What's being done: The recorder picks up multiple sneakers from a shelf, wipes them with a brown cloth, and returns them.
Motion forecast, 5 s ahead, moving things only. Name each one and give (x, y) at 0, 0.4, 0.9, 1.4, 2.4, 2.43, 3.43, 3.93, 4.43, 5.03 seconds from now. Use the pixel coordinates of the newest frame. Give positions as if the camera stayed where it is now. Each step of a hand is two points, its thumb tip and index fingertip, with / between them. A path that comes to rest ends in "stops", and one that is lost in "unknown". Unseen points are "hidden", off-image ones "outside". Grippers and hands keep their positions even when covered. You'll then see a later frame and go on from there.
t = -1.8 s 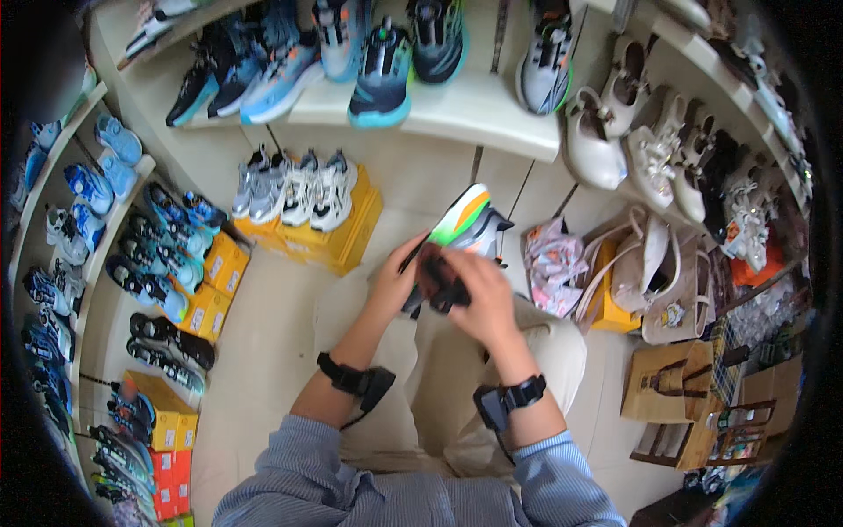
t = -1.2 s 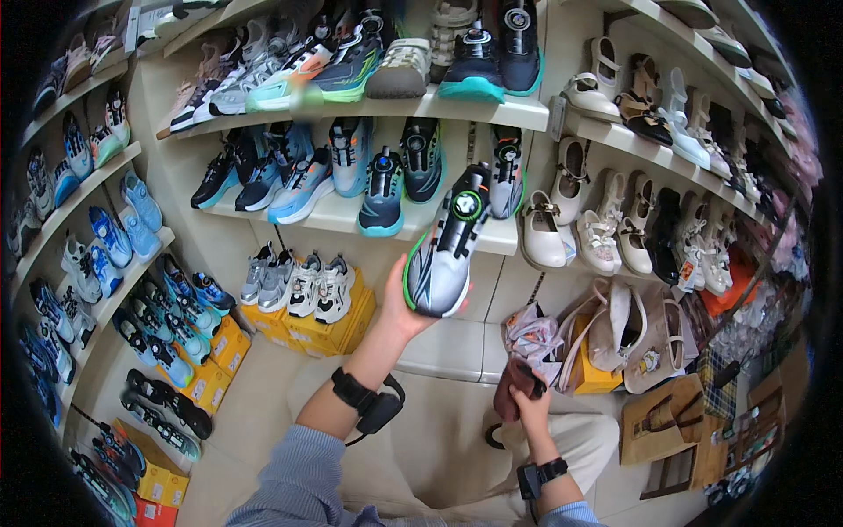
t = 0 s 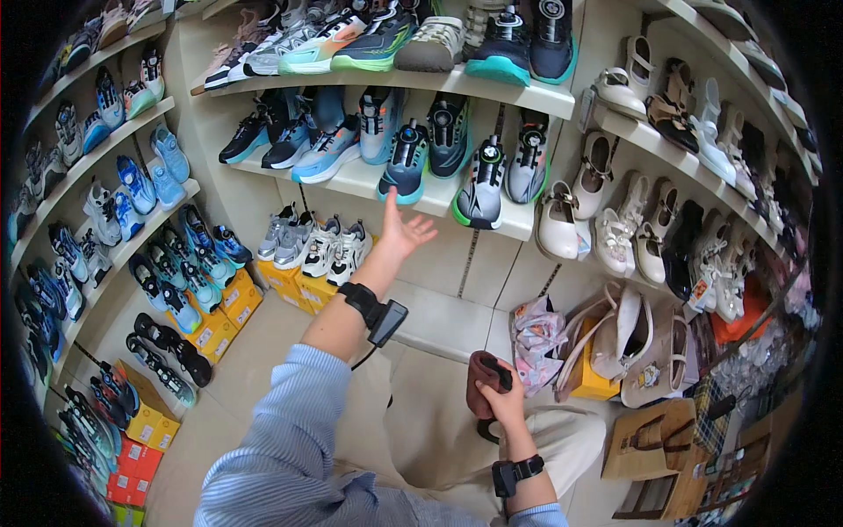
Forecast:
navy, turquoise and lime sneaker: (406, 165) (394, 171) (429, 297) (514, 327) (523, 353) (523, 356) (511, 346) (519, 341) (515, 349) (543, 341)
brown cloth: (485, 385) (458, 322) (508, 306) (572, 349) (588, 364) (594, 365) (505, 366) (582, 360) (586, 370) (554, 383)
left hand: (394, 188)/(402, 210) (379, 190)/(389, 198) (381, 304)/(391, 312) (469, 331)/(479, 344) (478, 359)/(482, 362) (478, 362)/(483, 363) (485, 365)/(493, 340) (470, 340)/(479, 321) (456, 327)/(471, 323) (483, 331)/(493, 348)
right hand: (478, 384)/(495, 363) (454, 325)/(467, 301) (502, 303)/(518, 288) (566, 347)/(584, 337) (581, 365)/(602, 355) (591, 363)/(610, 356) (507, 382)/(511, 351) (581, 354)/(587, 346) (592, 362)/(584, 355) (584, 356)/(566, 347)

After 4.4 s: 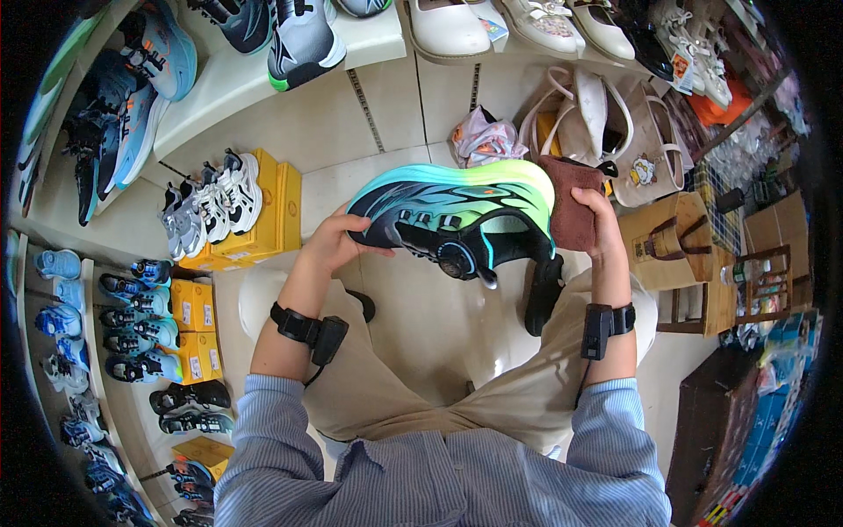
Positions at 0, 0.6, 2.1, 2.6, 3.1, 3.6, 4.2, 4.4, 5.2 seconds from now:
navy, turquoise and lime sneaker: (454, 217) (493, 186) (492, 178) (494, 177) (487, 180) (486, 181) (483, 182) (480, 183) (467, 187)
brown cloth: (572, 200) (535, 230) (478, 248) (488, 243) (508, 232) (518, 231) (526, 227) (531, 226) (545, 223)
left hand: (364, 220)/(387, 197) (404, 202)/(433, 212) (415, 196)/(442, 211) (416, 193)/(438, 200) (403, 194)/(423, 197) (401, 196)/(419, 195) (399, 199)/(415, 194) unknown
right hand: (577, 190)/(561, 177) (562, 182)/(531, 174) (489, 202)/(468, 210) (498, 198)/(481, 200) (531, 180)/(499, 186) (546, 174)/(511, 180) (553, 176)/(519, 179) (554, 180)/(521, 182) (563, 184)/(539, 179)

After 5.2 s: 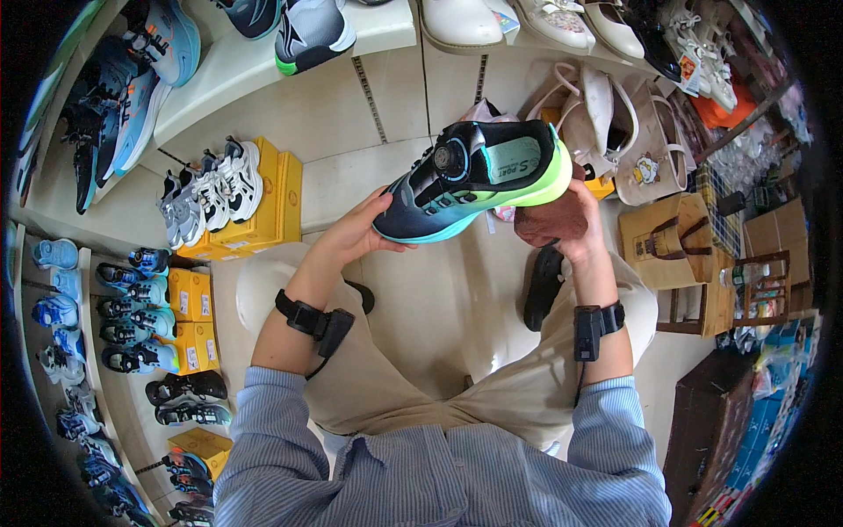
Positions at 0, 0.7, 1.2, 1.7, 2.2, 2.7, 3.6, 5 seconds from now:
navy, turquoise and lime sneaker: (473, 179) (459, 193) (455, 219) (460, 215) (493, 209) (503, 180) (501, 182) (487, 175)
brown cloth: (551, 217) (567, 203) (571, 216) (567, 220) (512, 258) (497, 241) (473, 236) (503, 233)
left hand: (385, 192)/(404, 189) (375, 206)/(394, 201) (367, 215)/(386, 206) (367, 213)/(388, 203) (403, 203)/(423, 196) (411, 181)/(435, 187) (420, 197)/(430, 156) (451, 222)/(427, 174)
right hand: (569, 180)/(545, 174) (585, 180)/(561, 172) (587, 192)/(559, 182) (571, 193)/(544, 183) (539, 193)/(516, 189) (516, 179)/(488, 187) (492, 181)/(478, 181) (523, 195)/(483, 202)

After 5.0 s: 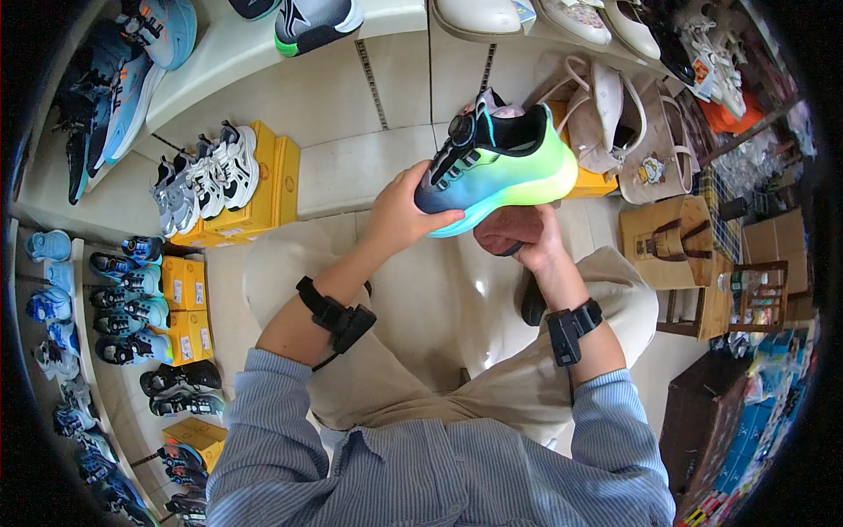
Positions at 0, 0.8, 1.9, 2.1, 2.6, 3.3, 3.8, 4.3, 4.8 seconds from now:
navy, turquoise and lime sneaker: (494, 169) (474, 168) (461, 167) (456, 165) (437, 158) (432, 145) (436, 133) (463, 135) (478, 151)
brown cloth: (508, 229) (587, 185) (525, 206) (519, 208) (509, 238) (464, 275) (455, 273) (484, 257) (549, 214)
left hand: (455, 216)/(431, 165) (435, 217)/(414, 168) (410, 184)/(440, 190) (406, 177)/(438, 185) (395, 169)/(436, 166) (395, 155)/(444, 156) (408, 154)/(449, 163) (444, 184)/(436, 173) (448, 200)/(436, 178)
right hand: (531, 191)/(489, 196) (615, 174)/(593, 157) (550, 183)/(528, 173) (538, 186)/(517, 176) (514, 215)/(494, 201) (460, 267)/(448, 249) (455, 251)/(435, 248) (499, 220)/(464, 224) (565, 187)/(533, 179)

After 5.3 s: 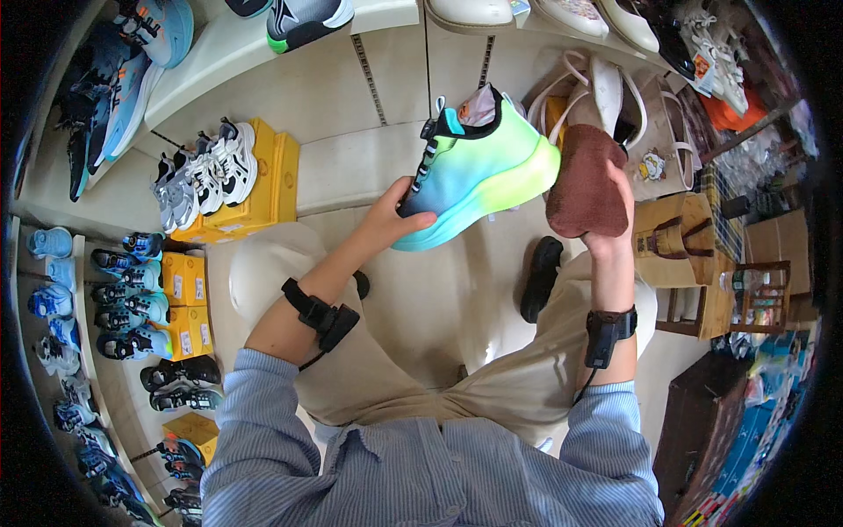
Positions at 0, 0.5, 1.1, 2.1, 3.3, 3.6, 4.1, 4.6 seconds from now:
navy, turquoise and lime sneaker: (474, 171) (467, 174) (469, 176) (464, 158) (417, 121) (421, 126) (380, 147) (369, 141)
brown cloth: (587, 183) (584, 187) (588, 190) (523, 212) (464, 246) (466, 243) (477, 227) (470, 217)
left hand: (434, 219)/(424, 184) (422, 221)/(419, 190) (416, 217)/(422, 189) (408, 182)/(437, 187) (400, 178)/(426, 163) (410, 181)/(424, 164) (405, 179)/(425, 173) (422, 180)/(416, 168)
right hand: (609, 166)/(584, 150) (602, 164)/(579, 155) (599, 166)/(577, 154) (529, 180)/(507, 176) (468, 218)/(447, 224) (470, 216)/(452, 221) (491, 211)/(478, 206) (488, 196)/(474, 195)

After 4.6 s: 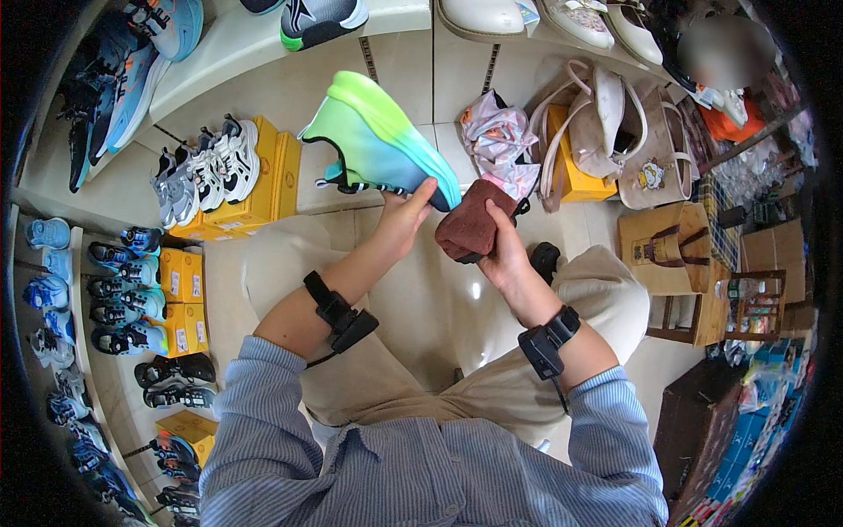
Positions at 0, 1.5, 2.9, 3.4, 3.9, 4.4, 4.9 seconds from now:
navy, turquoise and lime sneaker: (377, 142) (485, 190) (482, 208) (452, 149) (457, 167) (463, 200) (447, 156)
brown cloth: (474, 221) (516, 242) (581, 179) (474, 212) (471, 221) (536, 175) (441, 262)
left hand: (428, 183)/(422, 171) (422, 211)/(424, 163) (437, 277)/(448, 221) (439, 182)/(469, 185) (428, 168)/(468, 182) (438, 209)/(460, 223) (413, 172)/(438, 180)
right hand: (493, 201)/(479, 200) (534, 189)/(508, 188) (562, 197)/(604, 165) (484, 236)/(490, 186) (476, 239)/(458, 224) (538, 196)/(558, 154) (452, 278)/(429, 260)

